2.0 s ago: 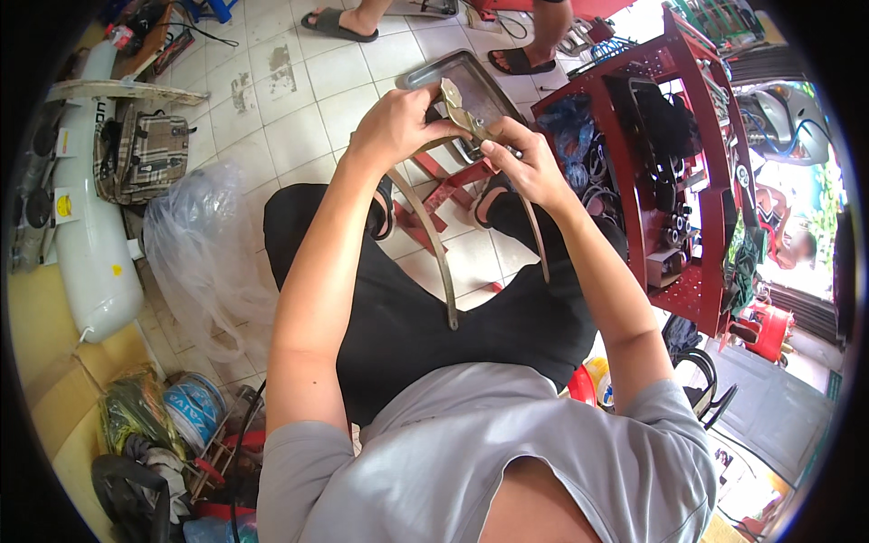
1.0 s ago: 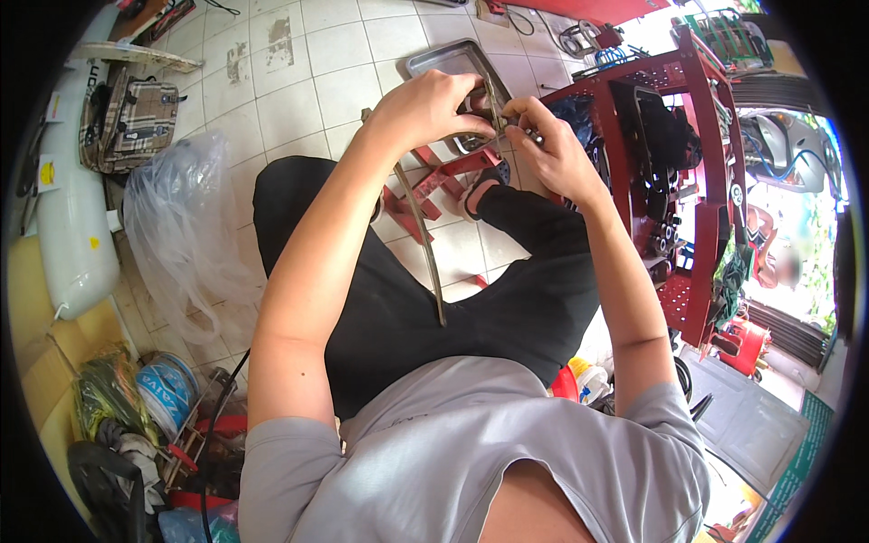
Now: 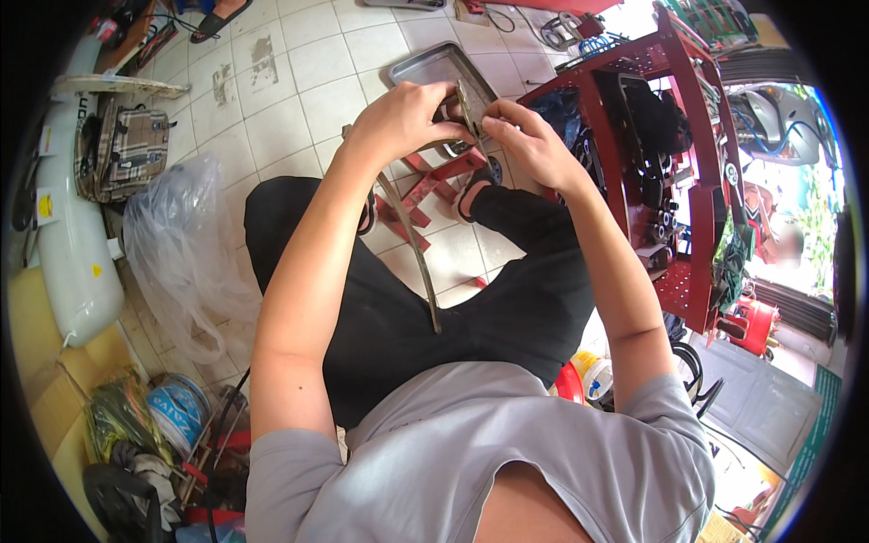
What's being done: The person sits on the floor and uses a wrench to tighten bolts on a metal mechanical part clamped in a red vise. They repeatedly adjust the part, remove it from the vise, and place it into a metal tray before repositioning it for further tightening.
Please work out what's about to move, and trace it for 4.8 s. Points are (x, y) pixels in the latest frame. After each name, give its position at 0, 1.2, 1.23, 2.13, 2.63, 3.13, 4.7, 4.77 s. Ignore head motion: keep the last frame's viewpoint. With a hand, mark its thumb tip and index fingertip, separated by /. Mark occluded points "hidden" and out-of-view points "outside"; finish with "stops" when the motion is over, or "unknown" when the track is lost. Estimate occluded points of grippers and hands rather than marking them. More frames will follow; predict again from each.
right hand: (487, 121)/(484, 127) (484, 125)/(481, 126) (484, 126)/(481, 126) (479, 125)/(481, 119) (484, 128)/(481, 122) (488, 131)/(478, 117) (486, 139)/(482, 128) (485, 139)/(482, 129)

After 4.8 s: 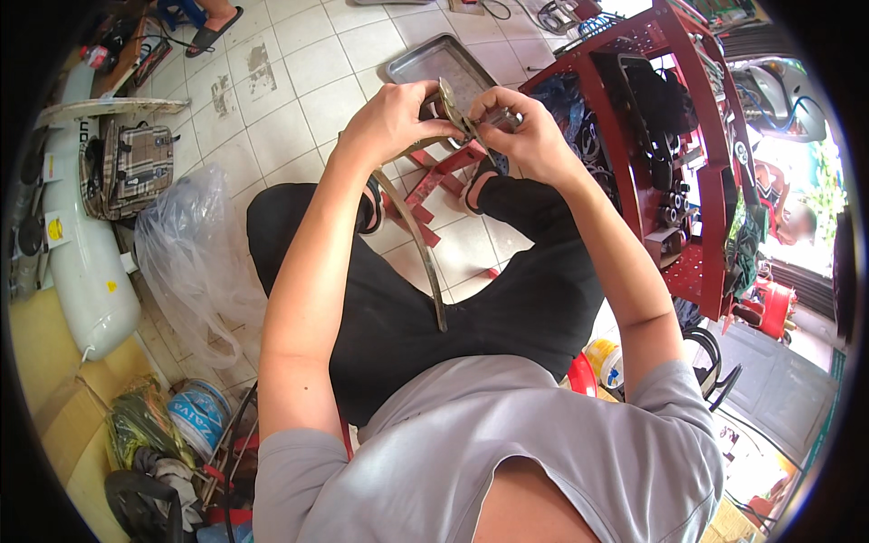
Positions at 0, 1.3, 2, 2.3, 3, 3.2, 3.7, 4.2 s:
brass bracket assembly with curved arm: (444, 111) (421, 128) (420, 123) (405, 104) (378, 96) (380, 94) (387, 105) (419, 112)
curved brass bar: (485, 152) (447, 134) (449, 134) (473, 82) (457, 128) (452, 134) (450, 102) hidden
silver wrench: (516, 121) hidden (504, 108) hidden hidden hidden (440, 71) (452, 81)
left hand: (459, 131)/(442, 109) (433, 144)/(419, 120) (428, 126)/(424, 111) (424, 95)/(417, 82) (392, 66)/(376, 72) (392, 68)/(378, 73) (402, 79)/(384, 86) (424, 90)/(414, 86)
right hand: (478, 132)/(475, 122) (476, 147)/(453, 110) (466, 129)/(466, 103) (475, 87)/(475, 67) (450, 103)/(452, 103) (441, 108)/(443, 105) (425, 72)/(420, 76) (437, 82)/(433, 65)

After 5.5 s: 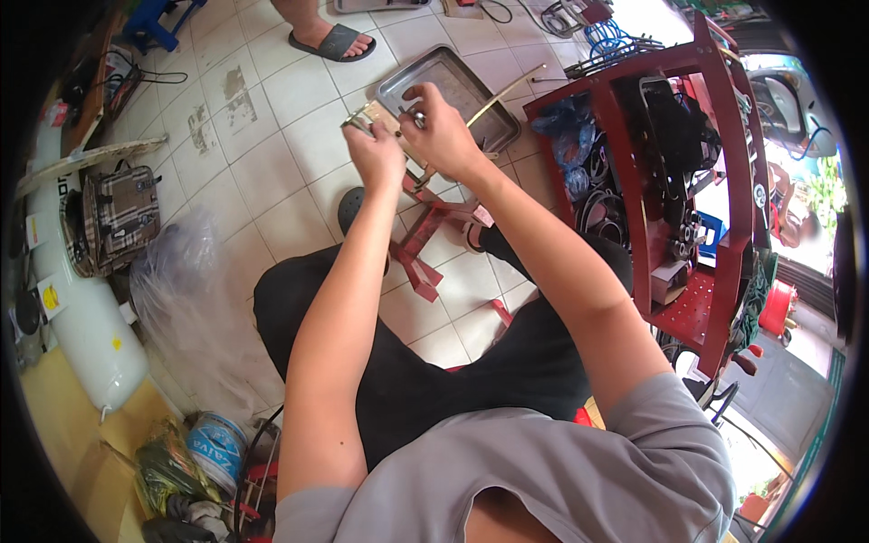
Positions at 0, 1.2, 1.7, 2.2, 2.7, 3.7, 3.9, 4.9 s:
brass bracket assembly with curved arm: (386, 129) (414, 116) (438, 144) (435, 141) (379, 125) (430, 139) (409, 136) (409, 137)
silver wrench: (420, 122) (519, 172) (523, 170) (536, 151) (505, 192) (546, 167) (546, 162) (491, 181)
left hand: (377, 119)/(368, 122) (386, 94)/(374, 95) (427, 123)/(421, 106) (418, 119)/(422, 114) (359, 108)/(390, 97) (409, 122)/(430, 117) (391, 121)/(407, 114) (398, 110)/(414, 111)
right hand: (408, 112)/(415, 92) (510, 121)/(494, 118) (511, 129)/(503, 139) (526, 131)/(521, 128) (496, 163)/(475, 152) (596, 125)/(566, 146) (552, 135)/(525, 140) (502, 189)/(522, 189)

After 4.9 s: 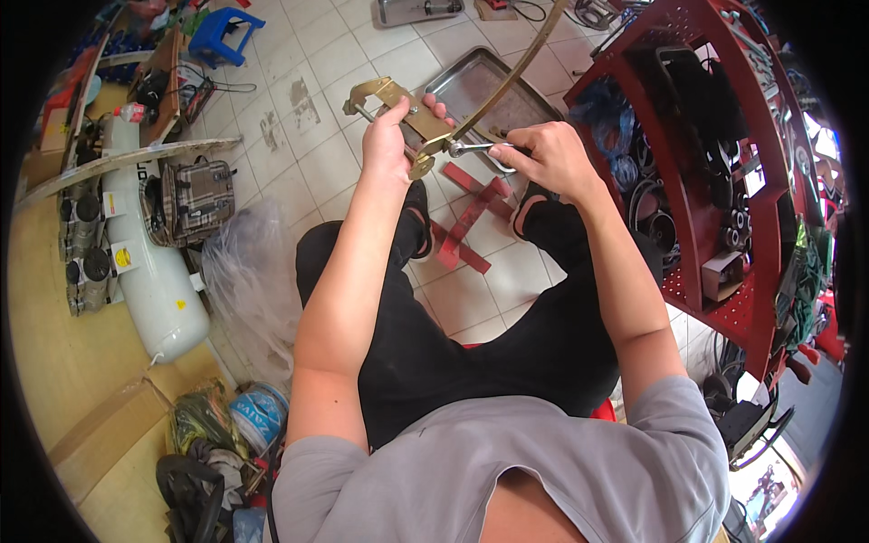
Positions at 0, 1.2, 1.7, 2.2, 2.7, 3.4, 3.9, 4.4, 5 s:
brass bracket assembly with curved arm: (415, 118) (430, 114) (431, 112) (436, 112) (433, 117) (433, 122) (417, 116) (430, 133) (426, 137)
silver wrench: (486, 147) (491, 154) (493, 155) (497, 157) (495, 162) (493, 167) (479, 148) (478, 154) (477, 165)
left hand: (401, 96)/(418, 97) (420, 95)/(427, 94) (421, 93)/(425, 93) (427, 93)/(432, 90) (425, 100)/(432, 88) (409, 100)/(450, 93) (413, 108)/(426, 90) (420, 120)/(446, 94) (411, 116)/(439, 100)
right hand: (492, 151)/(522, 154) (491, 161)/(524, 153) (491, 163)/(533, 160) (496, 166)/(532, 157) (493, 171)/(522, 163) (490, 177)/(516, 159) (495, 155)/(513, 164) (490, 157)/(508, 157) (484, 171)/(512, 179)

